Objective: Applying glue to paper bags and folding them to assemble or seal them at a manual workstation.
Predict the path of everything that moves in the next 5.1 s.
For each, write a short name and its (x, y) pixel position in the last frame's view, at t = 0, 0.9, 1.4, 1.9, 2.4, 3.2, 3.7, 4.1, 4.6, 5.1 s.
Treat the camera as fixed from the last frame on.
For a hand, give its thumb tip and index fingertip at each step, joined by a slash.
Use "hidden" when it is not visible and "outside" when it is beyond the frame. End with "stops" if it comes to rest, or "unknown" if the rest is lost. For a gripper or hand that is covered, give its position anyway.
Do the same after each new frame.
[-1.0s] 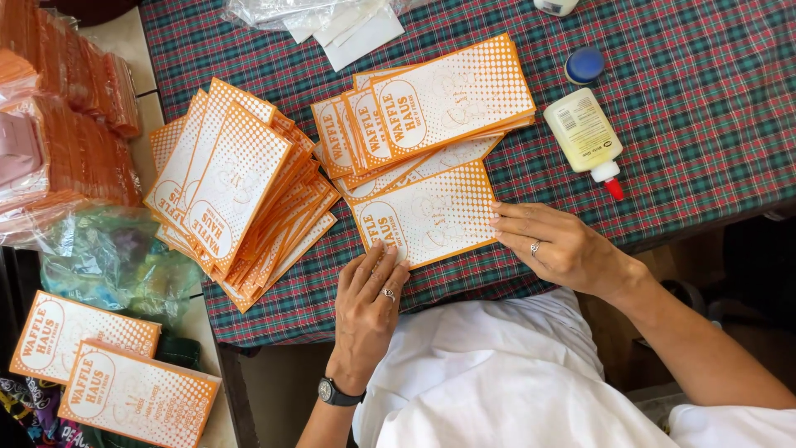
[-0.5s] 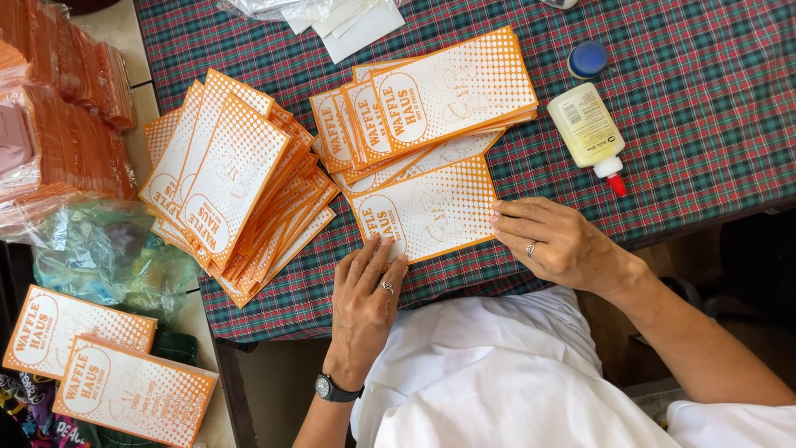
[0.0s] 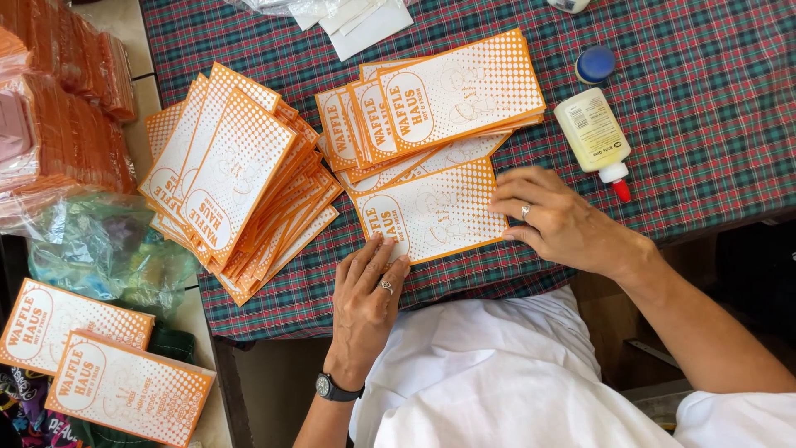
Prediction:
orange and white Waffle Haus paper bag: (432, 212) (432, 213) (432, 218) (424, 274) (219, 150) stops
orange and white Waffle Haus paper bag: (460, 91) (460, 91) (460, 91) (469, 122) (442, 212) (439, 212) (435, 193) (432, 180) stops
yellow glue bottle with red nozzle: (593, 133) (593, 133) (593, 133) (593, 133) (593, 133) (593, 133) (595, 132) (597, 136) (555, 129) (575, 200)
left hand: (403, 268)/(408, 258) (412, 218)/(408, 177) (353, 227)/(337, 203) (402, 292)/(416, 259) (319, 192)/(257, 158) (498, 258)/(509, 228) (491, 203)/(481, 157) (508, 238)/(479, 156) (509, 248)/(474, 155) (508, 261)/(472, 154)
right hand: (501, 230)/(492, 211) (508, 236)/(480, 162) (506, 227)/(483, 172) (503, 145)/(478, 128) (507, 216)/(499, 179) (527, 214)/(513, 144) (601, 159)/(634, 106) (589, 155)/(614, 126) (536, 140)/(564, 122) (566, 219)/(581, 192)

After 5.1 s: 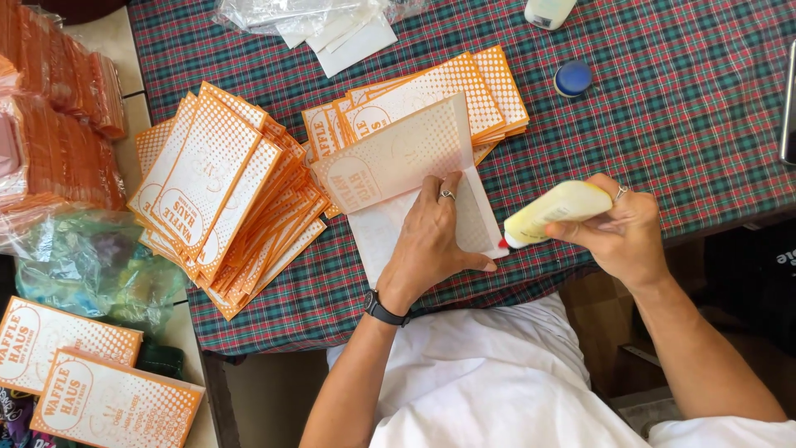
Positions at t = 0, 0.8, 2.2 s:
orange and white Waffle Haus paper bag: (412, 194) (408, 194) (431, 222)
yellow glue bottle with red nozzle: (556, 213) (531, 235) (572, 142)
left hand: (493, 273)/(455, 170) (465, 226)/(455, 177) (459, 341)/(452, 347)
right hand: (547, 232)/(560, 205) (516, 249)/(536, 231) (583, 141)/(593, 124)

